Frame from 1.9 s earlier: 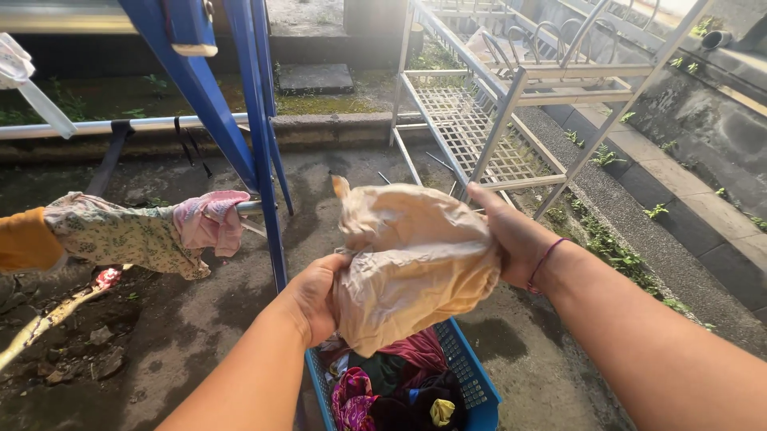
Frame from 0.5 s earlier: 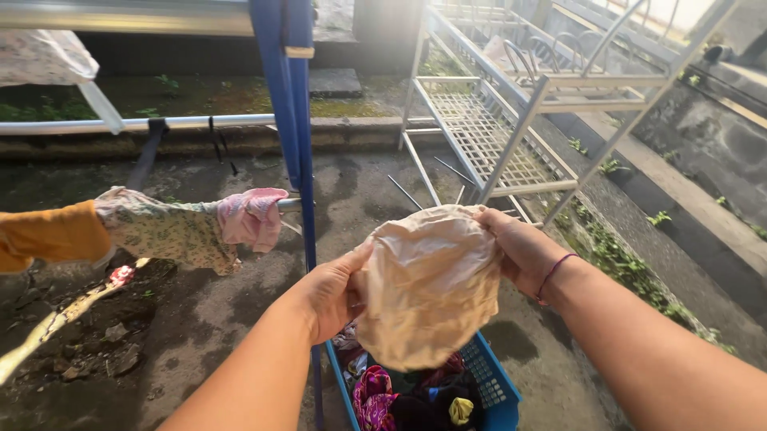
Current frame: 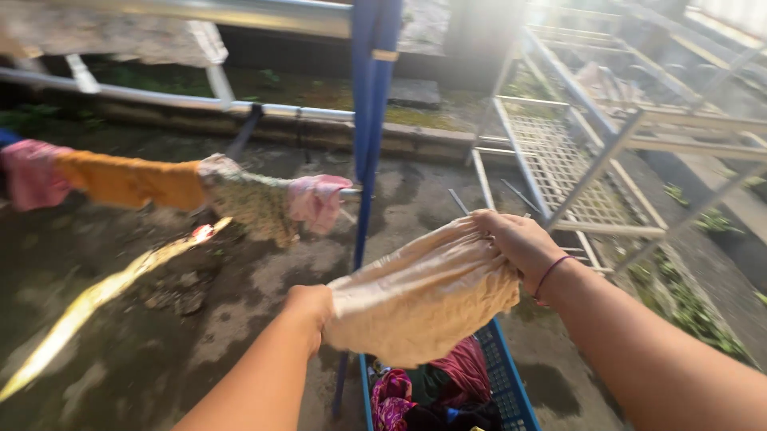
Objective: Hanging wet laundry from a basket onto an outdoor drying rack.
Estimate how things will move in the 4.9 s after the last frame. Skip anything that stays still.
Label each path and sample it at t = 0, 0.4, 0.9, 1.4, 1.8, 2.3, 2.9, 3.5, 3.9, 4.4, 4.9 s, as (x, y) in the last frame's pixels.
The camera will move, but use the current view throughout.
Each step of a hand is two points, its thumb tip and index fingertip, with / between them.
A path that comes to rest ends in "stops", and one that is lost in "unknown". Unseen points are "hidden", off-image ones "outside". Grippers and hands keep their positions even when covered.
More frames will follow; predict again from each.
beige shorts: (422, 293) (419, 320) (259, 348) (79, 325) outside outside outside outside outside outside outside
left hand: (331, 289)/(338, 291) (329, 238)/(337, 197) (250, 280)/(239, 285) outside outside outside outside outside outside outside outside
right hand: (477, 212)/(465, 228) (382, 260)/(382, 251) (278, 272)/(286, 252) (120, 244)/(152, 236) (13, 232)/(29, 205) outside outside outside outside outside outside

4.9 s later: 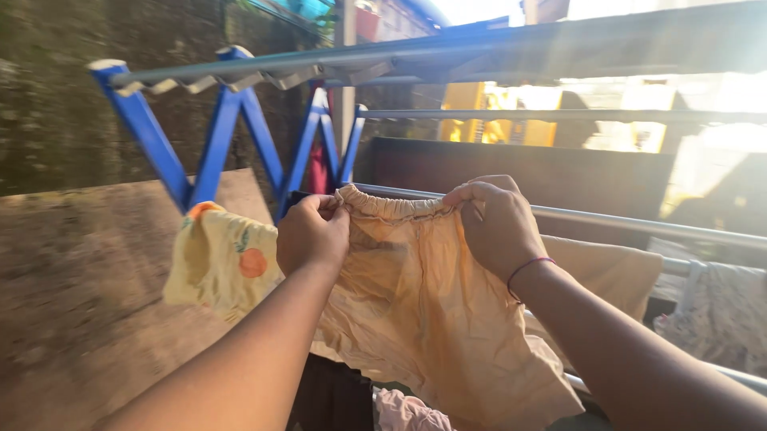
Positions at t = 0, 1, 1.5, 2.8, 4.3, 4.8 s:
beige shorts: (419, 305) (363, 308) (371, 316) (494, 382) hidden hidden
left hand: (344, 206)/(335, 204) (363, 231)/(343, 256) (363, 233)/(352, 256) unknown
right hand: (466, 205)/(452, 201) (404, 250)/(429, 282) (441, 261)/(479, 316) unknown

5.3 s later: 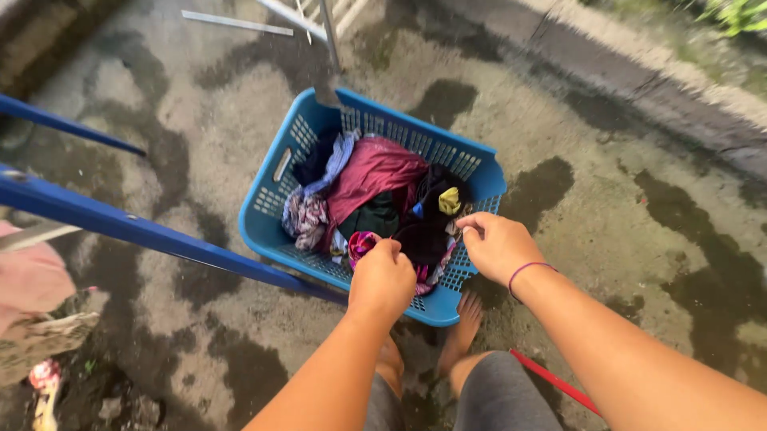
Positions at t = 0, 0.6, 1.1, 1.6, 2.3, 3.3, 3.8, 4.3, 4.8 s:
black shorts with yellow pockets: (434, 215) (419, 205) (417, 199) (442, 189) (424, 68) (322, 159) (395, 79) (423, 91) (365, 72)
left hand: (400, 252)/(395, 243) (417, 219)/(413, 219) (415, 201)/(411, 211) (428, 138)/(433, 149) (470, 115)/(396, 91) (76, 11)/(153, 39) outside unknown
right hand: (468, 230)/(461, 224) (440, 205)/(436, 207) (440, 209)/(436, 209) (441, 197)/(441, 164) outside/(410, 18) (334, 141)/(262, 4) outside outside (435, 12)/outside

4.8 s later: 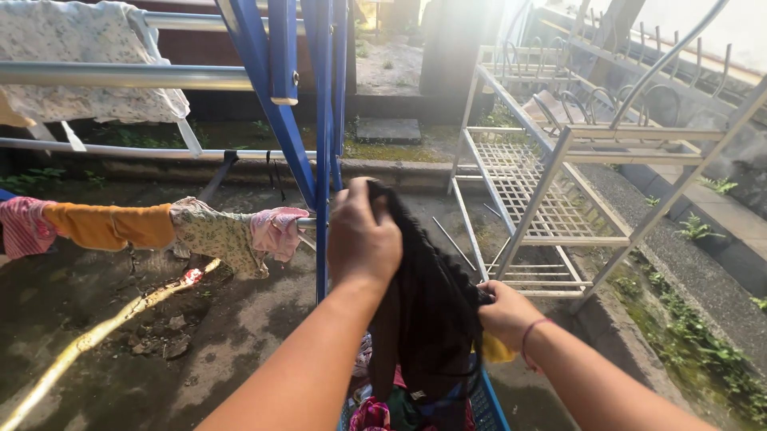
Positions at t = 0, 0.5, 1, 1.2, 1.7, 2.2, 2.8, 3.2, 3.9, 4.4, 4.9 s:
black shorts with yellow pockets: (425, 305) (396, 300) (329, 314) (265, 306) (99, 259) outside outside outside outside outside outside
left hand: (380, 200)/(373, 191) (308, 233)/(291, 230) (186, 239)/(172, 242) (106, 237)/(106, 244) outside outside outside outside outside outside outside
right hand: (478, 313)/(472, 294) (466, 251)/(449, 232) (362, 235)/(375, 219) (301, 199)/(326, 205) (136, 145)/(166, 133) outside outside outside outside outside outside

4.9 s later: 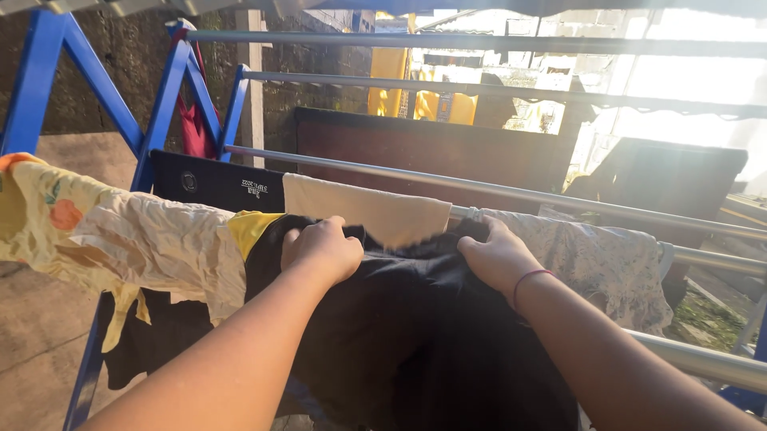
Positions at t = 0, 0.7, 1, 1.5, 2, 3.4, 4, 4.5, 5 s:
black shorts with yellow pockets: (413, 323) (404, 341) (401, 348) (396, 364) (412, 388) outside hidden hidden hidden
left hand: (348, 236)/(336, 218) (284, 236)/(262, 220) (267, 227)/(260, 222) (299, 230)/(279, 240) (385, 261)/(373, 273) outside outside outside outside
right hand: (464, 242)/(486, 215) (407, 272)/(422, 284) (421, 269)/(436, 293) (452, 255)/(453, 276) (501, 269)/(501, 290) unknown

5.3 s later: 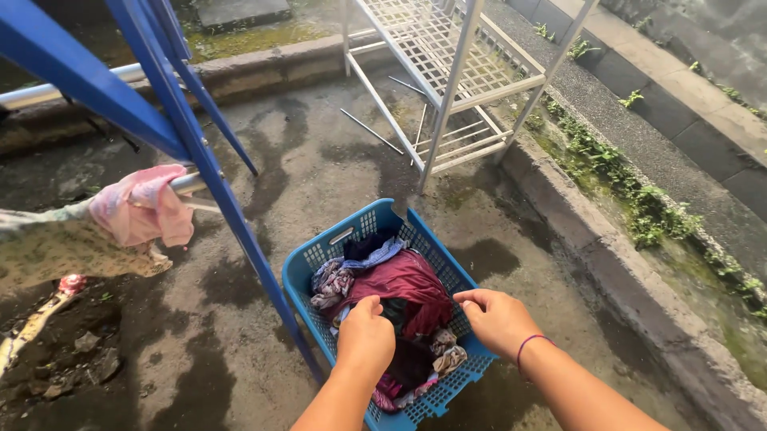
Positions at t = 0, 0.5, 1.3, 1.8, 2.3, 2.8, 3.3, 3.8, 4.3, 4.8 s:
dark red garment: (405, 285) (405, 285) (405, 285) (407, 274) (414, 264) (415, 246) (431, 220) (465, 214) (458, 198) (414, 184)
left hand: (372, 317)/(373, 297) (398, 278)/(390, 272) (418, 272)/(408, 269) (409, 282)/(404, 280) (401, 261)/(404, 263) (398, 238)/(404, 249) (426, 207)/(436, 207) (459, 188)/(474, 193) (473, 170)/(471, 177) (384, 114)/(392, 116)
right hand: (467, 304)/(459, 299) (460, 265)/(451, 262) (440, 269)/(430, 268) (430, 298)/(418, 297) (429, 281)/(423, 280) (430, 263)/(421, 268) (449, 223)/(447, 210) (467, 185)/(458, 182) (460, 180)/(451, 146) (464, 216)/(458, 211)

